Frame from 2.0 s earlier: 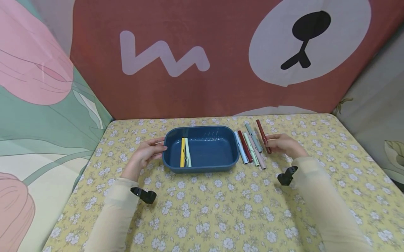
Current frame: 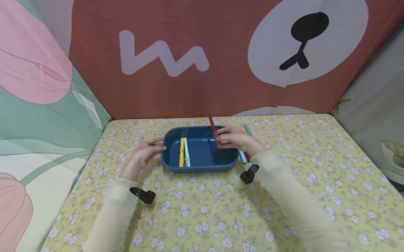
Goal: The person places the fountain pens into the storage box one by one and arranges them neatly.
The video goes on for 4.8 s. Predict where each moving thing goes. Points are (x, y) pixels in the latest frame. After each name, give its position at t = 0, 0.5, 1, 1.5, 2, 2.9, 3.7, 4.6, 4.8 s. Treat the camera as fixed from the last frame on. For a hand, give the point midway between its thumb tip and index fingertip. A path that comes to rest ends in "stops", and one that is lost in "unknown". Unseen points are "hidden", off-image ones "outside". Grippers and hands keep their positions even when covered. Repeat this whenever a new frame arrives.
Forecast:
dark red fountain pen: (215, 132) (205, 138) (201, 142) (197, 146) (194, 149) (192, 151) stops
right hand: (218, 135) (208, 140) (204, 146) (200, 149) (196, 154) (193, 157) (194, 158) (198, 152) (200, 147)

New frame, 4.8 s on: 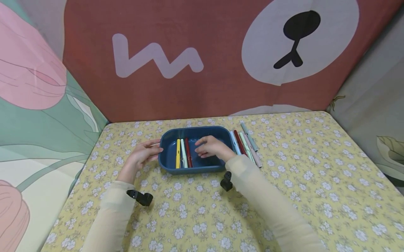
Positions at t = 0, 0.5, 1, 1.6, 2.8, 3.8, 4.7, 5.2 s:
right hand: (197, 148) (208, 135) (221, 127) (237, 125) (254, 134) (254, 137) stops

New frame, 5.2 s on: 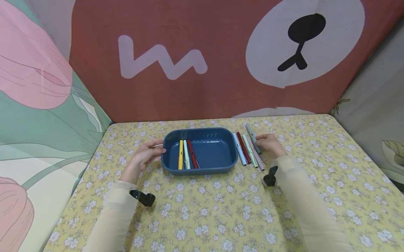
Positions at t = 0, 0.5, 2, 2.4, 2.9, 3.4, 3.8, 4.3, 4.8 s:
grey-blue fountain pen: (254, 138) (255, 133) (241, 126) (236, 126) (229, 128) (221, 132) (215, 135) (210, 139) (206, 144)
right hand: (257, 141) (259, 135) (243, 128) (238, 128) (231, 130) (222, 133) (216, 137) (211, 142) (207, 147)

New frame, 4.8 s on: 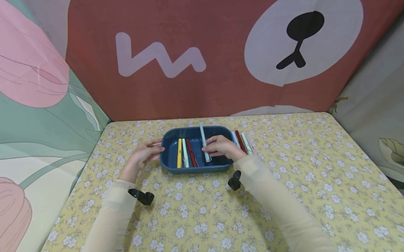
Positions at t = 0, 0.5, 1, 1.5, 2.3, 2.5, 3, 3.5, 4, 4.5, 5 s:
grey-blue fountain pen: (205, 143) (202, 147) (200, 148) (199, 149) (196, 153) stops
right hand: (206, 146) (202, 150) (200, 153) (200, 154) (199, 157) (199, 158) (199, 157) (201, 152) (208, 141) (226, 131) (241, 132)

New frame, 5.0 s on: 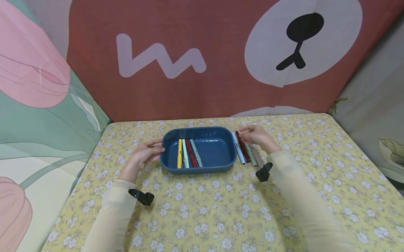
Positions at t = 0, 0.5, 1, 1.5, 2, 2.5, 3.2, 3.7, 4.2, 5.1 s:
pale pink fountain pen: (256, 155) (256, 155) (256, 155) (256, 155) (256, 155) (256, 155) (255, 152) (255, 151) (256, 149) (245, 135)
right hand: (242, 133) (250, 136) (252, 141) (253, 143) (253, 146) (253, 147) (255, 145) (254, 144) (255, 140) (246, 127)

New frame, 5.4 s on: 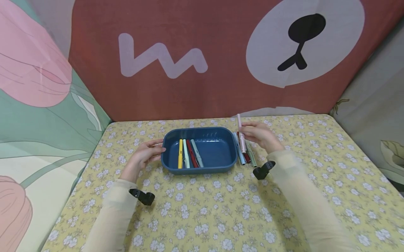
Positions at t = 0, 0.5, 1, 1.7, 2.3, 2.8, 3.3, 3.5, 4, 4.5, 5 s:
pale pink fountain pen: (241, 133) (230, 134) (220, 138) (211, 145) (207, 149) (205, 151) (205, 151) (205, 151) (204, 153) stops
right hand: (241, 127) (231, 127) (219, 131) (211, 139) (207, 144) (206, 147) stops

